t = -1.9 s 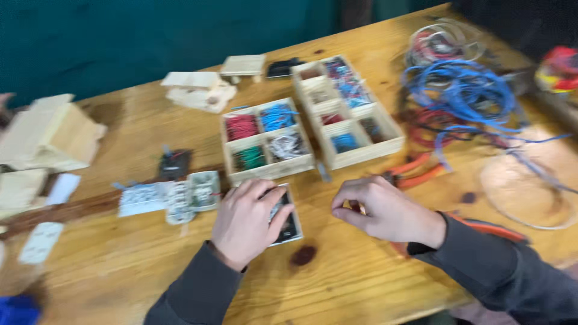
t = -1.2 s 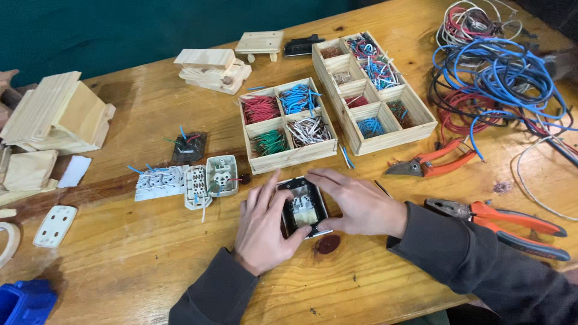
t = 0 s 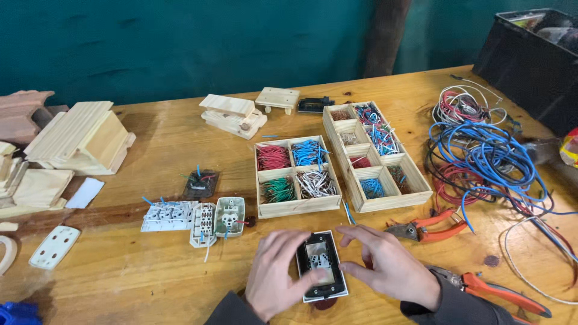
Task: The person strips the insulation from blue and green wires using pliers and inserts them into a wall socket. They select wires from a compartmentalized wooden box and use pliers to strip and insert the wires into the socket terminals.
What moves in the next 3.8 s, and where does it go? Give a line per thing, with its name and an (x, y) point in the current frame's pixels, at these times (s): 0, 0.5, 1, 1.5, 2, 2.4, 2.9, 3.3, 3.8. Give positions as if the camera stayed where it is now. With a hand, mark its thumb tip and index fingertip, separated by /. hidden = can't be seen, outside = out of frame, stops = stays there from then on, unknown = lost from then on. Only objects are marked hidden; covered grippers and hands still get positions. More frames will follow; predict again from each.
short blue wire: hidden hidden hidden hidden (328, 146) (318, 146) (307, 149) (310, 154) (310, 156)
left hand: (332, 279)/(313, 234) (302, 214)/(307, 200) (314, 204)/(310, 200) (320, 197)/(307, 193) (317, 185)/(311, 185) (293, 167)/(299, 162) (313, 163)/(310, 153) (311, 160)/(312, 154) (306, 158)/(313, 156)
right hand: (341, 269)/(333, 228) (352, 248)/(345, 235) (350, 184)/(346, 181) (331, 141)/(322, 140) (334, 148)/(335, 145) (325, 146)/(320, 142) (323, 146)/(315, 139) (319, 154)/(318, 148) (316, 162)/(315, 147)

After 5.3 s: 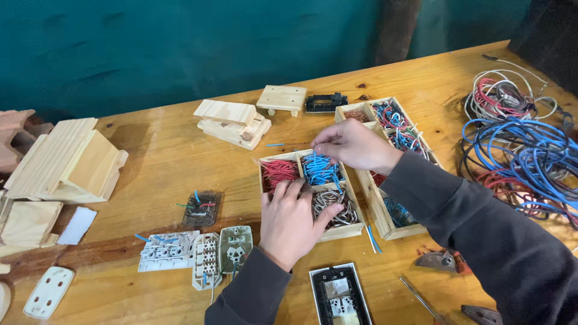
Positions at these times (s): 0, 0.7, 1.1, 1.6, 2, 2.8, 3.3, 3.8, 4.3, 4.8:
short blue wire: hidden hidden hidden hidden hidden (335, 182) (336, 186) (340, 203) (370, 276) outside
left hand: (339, 206)/(310, 190) (341, 214)/(307, 191) (340, 217)/(308, 192) (342, 220)/(304, 193) (332, 223)/(306, 190) (332, 221)/(306, 189) (332, 216)/(307, 187) (336, 210)/(339, 202) (359, 278)/(372, 273) outside
right hand: (319, 148)/(310, 149) (307, 159)/(303, 163) (305, 173)/(308, 171) (309, 170)/(312, 170) (324, 184)/(324, 181) (331, 160)/(327, 166) (341, 180)/(336, 181) (341, 202)/(340, 205) (382, 269)/(375, 268) outside

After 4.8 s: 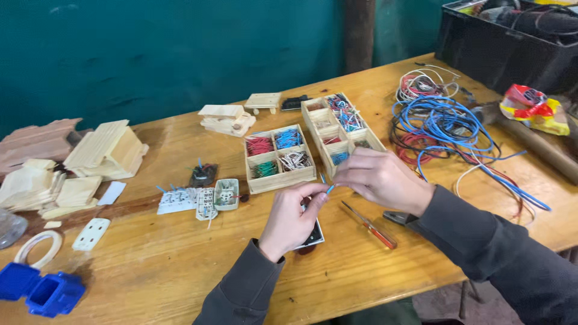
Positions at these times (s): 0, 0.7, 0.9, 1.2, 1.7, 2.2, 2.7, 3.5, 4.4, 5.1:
short blue wire: (329, 190) (344, 205) (356, 205) (381, 207) (396, 195) (405, 192) (406, 195) (405, 198) (392, 184) (393, 200)
combination pliers with orange and grey handles: (400, 218) (400, 218) (400, 218) (400, 218) (427, 223) (437, 211) (423, 219) (412, 219) (422, 218) (414, 228)
left hand: (323, 194)/(330, 190) (339, 209)/(347, 207) (350, 209)/(357, 208) (382, 213)/(385, 212) (393, 201)/(393, 197) (401, 198)/(402, 191) (403, 199)/(405, 194) (400, 198)/(398, 193) (388, 188)/(386, 186) (399, 200)/(404, 200)
right hand: (334, 183)/(332, 182) (344, 200)/(348, 200) (355, 199)/(360, 200) (401, 210)/(405, 185) (421, 245)/(435, 224) (439, 231)/(435, 202) (414, 239)/(419, 208) (414, 241)/(410, 210) (414, 238)/(419, 208) (414, 249)/(411, 212)

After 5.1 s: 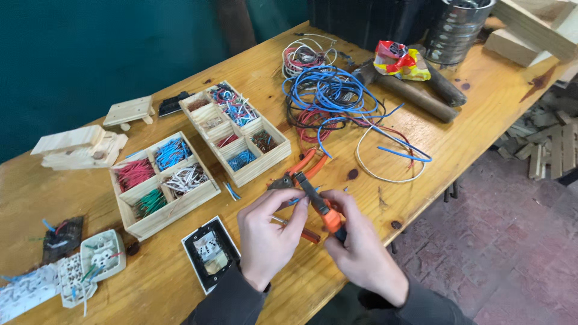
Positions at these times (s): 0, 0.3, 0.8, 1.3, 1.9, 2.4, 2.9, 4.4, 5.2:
short blue wire: (295, 200) (307, 203) (298, 210) (304, 211) (289, 214) (288, 212) (289, 212) (256, 200) (252, 205)
combination pliers with orange and grey handles: (329, 216) (332, 218) (336, 216) (333, 215) (335, 214) (336, 212) (338, 210) (324, 200) (300, 207)
left hand: (302, 199)/(306, 197) (298, 207)/(302, 200) (297, 210)/(304, 202) (299, 211)/(302, 206) (298, 214)/(298, 206) (295, 211)/(298, 202) (297, 211)/(300, 201) (254, 207)/(260, 201) (253, 211)/(256, 205)
right hand: (334, 239)/(321, 200) (329, 240)/(324, 201) (329, 241)/(324, 204) (320, 239)/(320, 200) (330, 233)/(324, 186) (329, 236)/(325, 186) (325, 231)/(321, 203) (327, 218)/(323, 181) (311, 175)/(286, 164)

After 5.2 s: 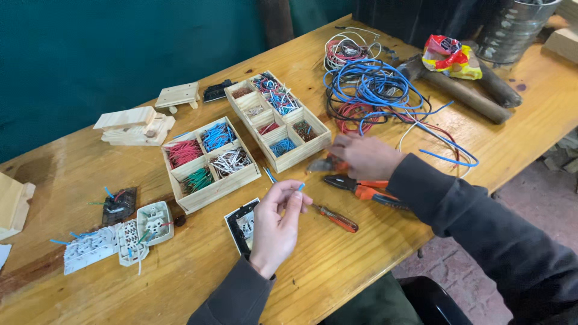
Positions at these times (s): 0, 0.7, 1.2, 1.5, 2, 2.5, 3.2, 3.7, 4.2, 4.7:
short blue wire: (299, 189) (296, 188) (313, 197) (310, 199) (315, 201) (323, 205) (325, 206) (327, 210) (323, 204) (321, 201)
orange-handled cutting shears: (332, 163) (349, 170) (340, 209) (337, 214) (336, 215) (343, 215) (345, 216) (348, 217) (357, 201) (351, 213)
left hand: (300, 194)/(303, 188) (294, 194)/(298, 187) (315, 205)/(311, 196) (315, 205)/(307, 198) (312, 207)/(312, 210) (320, 213)/(326, 218) (322, 215)/(324, 205) (322, 220)/(328, 216) (325, 214)/(326, 200) (321, 210)/(322, 205)
right hand: (351, 166)/(327, 154) (351, 187)/(341, 149) (340, 218)/(345, 208) (338, 222)/(345, 216) (340, 224)/(349, 219) (346, 225)/(352, 215) (348, 221)/(354, 212) (352, 223)/(357, 212) (356, 213)/(363, 206) (354, 222)/(359, 213)

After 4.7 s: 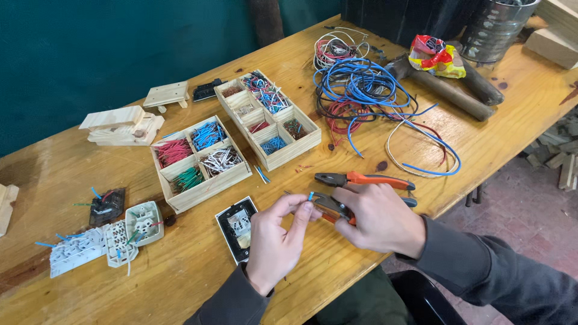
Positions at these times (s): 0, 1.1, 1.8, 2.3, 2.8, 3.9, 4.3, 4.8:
orange-handled cutting shears: (340, 209) (340, 211) (348, 195) (376, 163) (360, 163) (340, 204) (338, 201) (336, 202)
right hand: (343, 218)/(348, 209) (341, 221)/(348, 212) (342, 209)/(337, 215) (361, 171)/(355, 173) (350, 163)/(343, 157) (342, 213)/(352, 208) (337, 210)/(347, 201) (334, 210)/(349, 201)

